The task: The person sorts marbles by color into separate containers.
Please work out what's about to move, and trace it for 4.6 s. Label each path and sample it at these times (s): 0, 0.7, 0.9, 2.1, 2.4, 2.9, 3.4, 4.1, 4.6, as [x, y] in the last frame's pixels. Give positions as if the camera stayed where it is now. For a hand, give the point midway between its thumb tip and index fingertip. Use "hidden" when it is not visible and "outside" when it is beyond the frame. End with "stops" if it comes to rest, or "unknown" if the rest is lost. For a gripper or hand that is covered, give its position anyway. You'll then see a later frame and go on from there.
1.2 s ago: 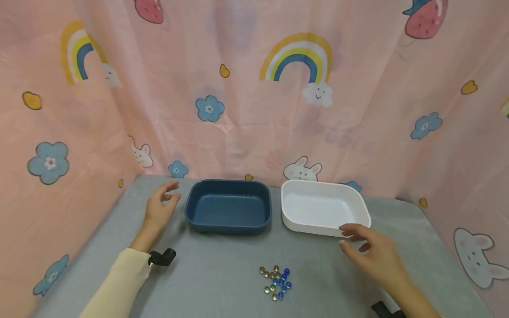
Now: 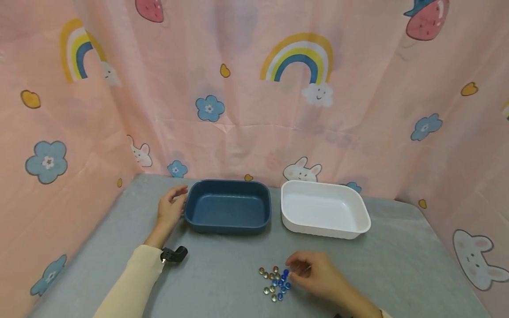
dark blue glass marble: [285, 272] [285, 272] [286, 272] [285, 272] [284, 260] [276, 245] [267, 230] [253, 211] [240, 200]
right hand: [294, 270] [292, 272] [292, 272] [292, 270] [291, 258] [283, 245] [275, 229] [261, 211] [246, 200]

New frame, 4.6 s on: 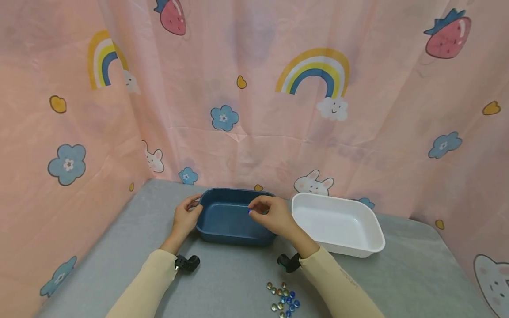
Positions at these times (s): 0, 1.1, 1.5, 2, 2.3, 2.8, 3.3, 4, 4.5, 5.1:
dark blue glass marble: [251, 209] [236, 211] [237, 214] [239, 217] [239, 218] hidden hidden [221, 210] stops
right hand: [257, 211] [243, 210] [243, 214] [247, 217] [246, 218] [243, 214] [242, 212] [251, 214] [261, 221] [272, 232]

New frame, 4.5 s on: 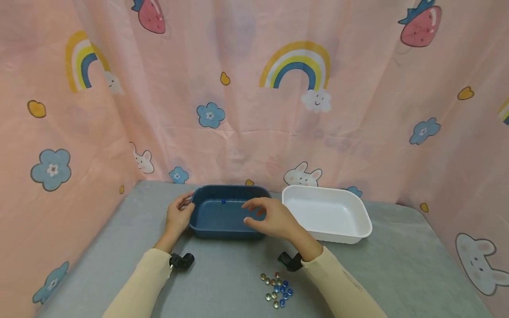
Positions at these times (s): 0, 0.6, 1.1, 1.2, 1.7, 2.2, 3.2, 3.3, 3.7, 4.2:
right hand: [251, 214] [261, 225] [271, 236] [273, 238] [282, 250] [289, 268] [293, 281] stops

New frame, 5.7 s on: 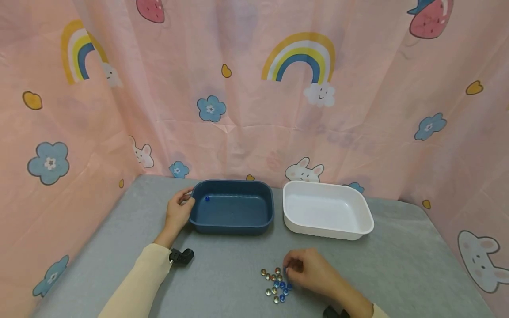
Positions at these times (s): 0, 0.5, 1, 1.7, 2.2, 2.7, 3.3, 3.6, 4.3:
blue glass marble: [285, 270] [285, 261] [286, 250] [281, 236] [272, 226] [261, 214] [249, 205] [240, 199] [229, 198]
right hand: [293, 269] [292, 260] [294, 249] [288, 233] [279, 223] [269, 214] [256, 205] [248, 199] [238, 198]

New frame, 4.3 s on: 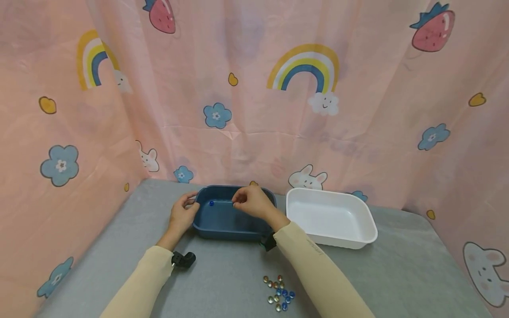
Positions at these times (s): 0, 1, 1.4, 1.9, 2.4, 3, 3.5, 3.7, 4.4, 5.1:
blue glass marble: [234, 203] [237, 214] [237, 216] [224, 210] [209, 205] stops
right hand: [241, 204] [245, 214] [245, 215] [242, 208] [246, 207] [250, 210] [256, 212] [258, 215] [266, 225] [273, 241]

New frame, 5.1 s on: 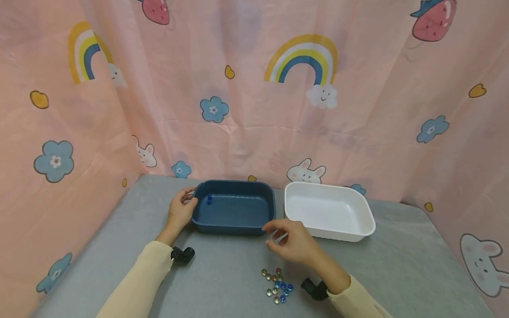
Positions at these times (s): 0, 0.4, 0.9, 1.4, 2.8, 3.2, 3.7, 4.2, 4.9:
blue glass marble: [290, 287] [290, 287] [290, 287] [290, 287] [290, 286] [290, 287] [290, 287] [290, 285] [288, 272]
right hand: [271, 236] [276, 245] [284, 263] [294, 281] [297, 287] [297, 288] [297, 287] [297, 286] [296, 272]

